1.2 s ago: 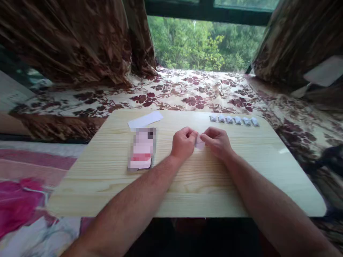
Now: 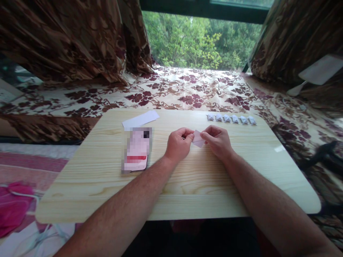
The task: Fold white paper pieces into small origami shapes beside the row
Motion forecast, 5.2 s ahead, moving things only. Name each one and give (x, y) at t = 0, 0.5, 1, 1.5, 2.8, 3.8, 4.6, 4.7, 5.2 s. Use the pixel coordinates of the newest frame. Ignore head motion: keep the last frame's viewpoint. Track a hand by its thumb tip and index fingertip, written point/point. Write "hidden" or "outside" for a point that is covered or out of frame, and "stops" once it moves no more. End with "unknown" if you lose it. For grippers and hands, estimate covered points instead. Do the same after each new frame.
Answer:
left hand: (194, 135)/(195, 134) (193, 136)/(195, 135) (192, 135)/(195, 134) (195, 136)/(197, 136) (196, 138)/(196, 140) (193, 130)/(191, 133) (202, 137)/(198, 129) (200, 136)/(198, 130) (197, 131)/(198, 134)
right hand: (201, 133)/(204, 137) (201, 133)/(204, 137) (200, 134)/(203, 138) (200, 135)/(202, 137) (201, 137)/(201, 140) (199, 134)/(198, 131) (200, 131)/(203, 137) (199, 132)/(203, 134) (196, 136)/(200, 130)

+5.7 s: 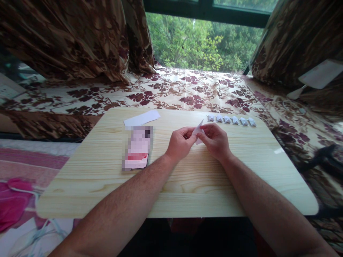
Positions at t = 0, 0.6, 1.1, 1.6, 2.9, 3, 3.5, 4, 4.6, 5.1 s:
small folded white origami paper: (198, 132) (198, 132) (199, 135) (197, 141) (196, 137) (196, 137) (196, 139) (197, 138) (197, 140) (197, 137)
right hand: (198, 134)/(201, 129) (204, 129)/(203, 123) (202, 134)/(201, 130) (204, 136)/(203, 134) (199, 134)/(201, 139) (199, 134)/(201, 139) (200, 133)/(200, 136) (201, 133)/(201, 135) (200, 134)/(201, 136) (202, 132)/(203, 133)

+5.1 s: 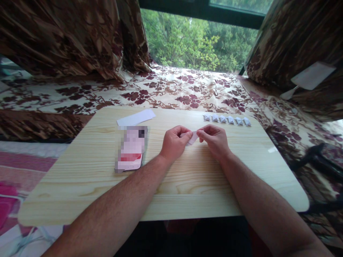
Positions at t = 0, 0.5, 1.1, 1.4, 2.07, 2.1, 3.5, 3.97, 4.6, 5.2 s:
left hand: (193, 133)/(191, 135) (193, 133)/(190, 135) (193, 133)/(191, 138) (193, 133)/(190, 137) (192, 132)/(188, 128) (193, 132)/(188, 128) (190, 130)/(190, 125) (190, 131)/(192, 127) stops
right hand: (198, 132)/(199, 133) (201, 130)/(198, 132) (197, 133)/(198, 138) (197, 132)/(198, 137) (199, 130)/(198, 132) (198, 130)/(197, 132) (197, 132)/(198, 125) (194, 136)/(196, 133) (192, 137)/(194, 133) (195, 131)/(195, 130)

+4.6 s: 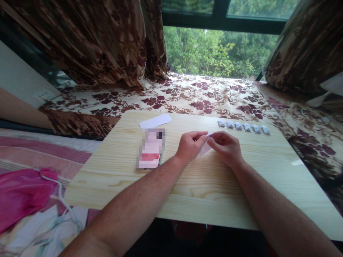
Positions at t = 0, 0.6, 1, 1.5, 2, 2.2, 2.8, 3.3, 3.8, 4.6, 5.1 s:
small folded white origami paper: (205, 146) (207, 141) (209, 139) (209, 141) (209, 145) (209, 146) (209, 143) (206, 145) (204, 143) (203, 148) (202, 150)
left hand: (208, 137)/(208, 133) (210, 139)/(209, 133) (207, 139)/(210, 136) (208, 140)/(210, 135) (210, 139)/(211, 136) (212, 140)/(211, 137) (210, 139)/(206, 136) (213, 143)/(209, 141) (209, 137)/(204, 137) (209, 138)/(204, 141) (210, 138)/(204, 140)
right hand: (208, 141)/(210, 137) (211, 136)/(210, 135) (214, 135)/(213, 130) (214, 137)/(213, 136) (218, 139)/(216, 137) (220, 140)/(217, 137) (215, 138)/(215, 133) (211, 140)/(211, 134) (208, 142)/(210, 145) (208, 144)/(210, 149) (208, 146)/(211, 151)

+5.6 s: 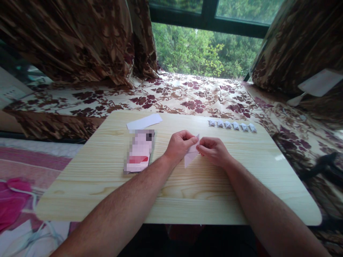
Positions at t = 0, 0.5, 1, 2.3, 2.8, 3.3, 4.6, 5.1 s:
small folded white origami paper: (192, 151) (192, 153) (191, 153) (193, 151) (196, 139) (197, 139) (201, 140) (200, 139)
left hand: (199, 138)/(194, 141) (200, 138)/(195, 140) (199, 137)/(194, 140) (194, 132)/(194, 136) (195, 133)/(194, 135) (197, 135)/(195, 136) (200, 138)/(197, 139) (199, 138)/(196, 139)
right hand: (198, 147)/(201, 152) (198, 148)/(202, 153) (196, 147)/(200, 152) (197, 145)/(200, 151) (203, 138)/(206, 137) (200, 140)/(203, 136) (204, 138)/(202, 132) (203, 138)/(202, 132)

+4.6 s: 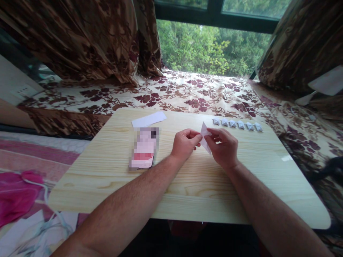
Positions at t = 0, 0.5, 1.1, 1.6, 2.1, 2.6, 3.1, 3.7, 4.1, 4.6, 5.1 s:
right hand: (209, 136)/(207, 130) (208, 136)/(207, 130) (207, 137)/(205, 134) (208, 136)/(206, 136) (208, 137)/(206, 138) (206, 138)/(204, 138) (208, 137)/(205, 137) (205, 140)/(201, 139) (202, 141)/(200, 142) (207, 140)/(206, 139) (206, 140)/(204, 136)

